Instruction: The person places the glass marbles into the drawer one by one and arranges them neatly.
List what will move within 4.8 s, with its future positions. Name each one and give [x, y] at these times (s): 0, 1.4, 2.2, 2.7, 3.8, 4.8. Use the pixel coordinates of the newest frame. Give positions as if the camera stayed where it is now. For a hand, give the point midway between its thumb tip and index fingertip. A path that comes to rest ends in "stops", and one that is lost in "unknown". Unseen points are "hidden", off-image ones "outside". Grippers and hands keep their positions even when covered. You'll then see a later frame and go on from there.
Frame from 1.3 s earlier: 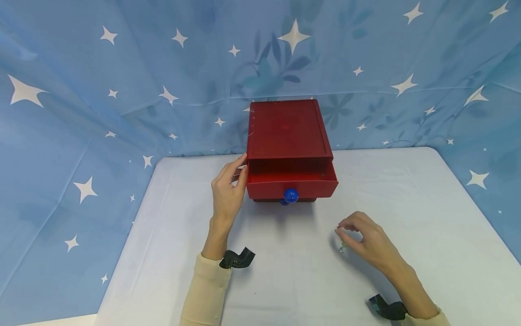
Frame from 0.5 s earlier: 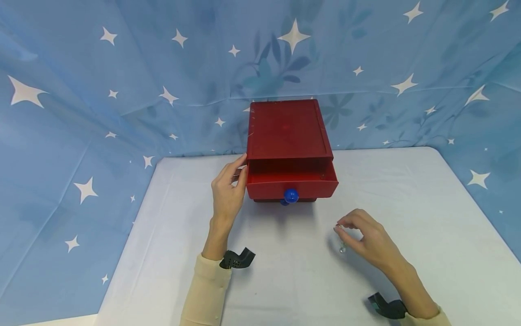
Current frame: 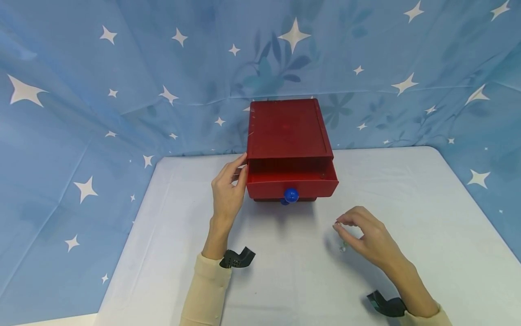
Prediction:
amber-tinted glass marble: [335, 223] [335, 216] [334, 210] [332, 203] [326, 183] [324, 168]
right hand: [341, 229] [340, 221] [340, 214] [338, 207] [334, 186] [330, 172]

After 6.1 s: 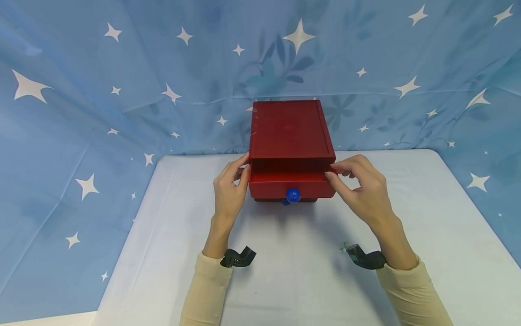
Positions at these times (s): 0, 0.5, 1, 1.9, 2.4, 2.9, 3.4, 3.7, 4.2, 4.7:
right hand: [335, 172] [337, 174] [340, 177] [346, 181] [348, 184] [349, 187] [351, 192] [352, 195] [353, 199] [353, 203]

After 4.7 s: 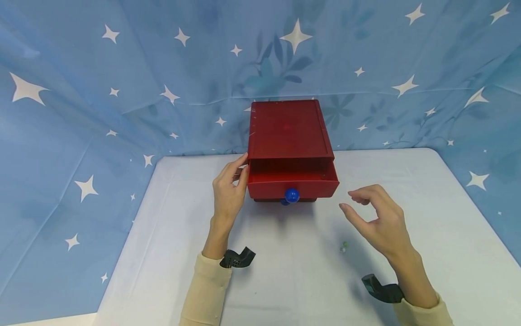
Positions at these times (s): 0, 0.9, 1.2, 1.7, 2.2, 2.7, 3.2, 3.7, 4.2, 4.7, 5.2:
right hand: [352, 203] [354, 209] [354, 212] [349, 216] [351, 221] [352, 226] [354, 229] [355, 234] [355, 238] [357, 241] [356, 244]

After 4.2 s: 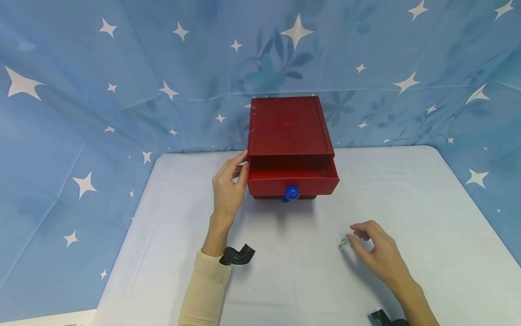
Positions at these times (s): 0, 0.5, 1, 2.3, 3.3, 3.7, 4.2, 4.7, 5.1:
green-tinted glass marble: [344, 242] [344, 242] [344, 242] [345, 242] [348, 239] [351, 237] [352, 233] [352, 231] [352, 229]

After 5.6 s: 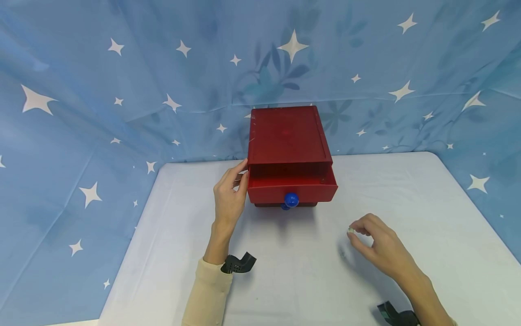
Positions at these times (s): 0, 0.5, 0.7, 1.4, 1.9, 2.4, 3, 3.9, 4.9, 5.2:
green-tinted glass marble: [351, 230] [350, 228] [349, 227] [347, 222] [347, 219] [347, 216] [343, 209] [338, 195] [332, 179] [329, 175]
right hand: [355, 235] [355, 233] [355, 231] [351, 227] [352, 224] [352, 219] [348, 211] [343, 198] [338, 182] [335, 178]

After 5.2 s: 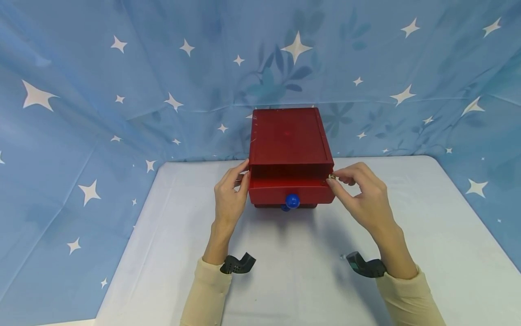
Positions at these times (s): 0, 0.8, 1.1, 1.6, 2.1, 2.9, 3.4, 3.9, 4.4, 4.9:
right hand: [337, 180] [335, 177] [336, 178] [340, 179] [344, 181] [346, 185] [349, 188] [349, 190] [351, 195] [353, 198]

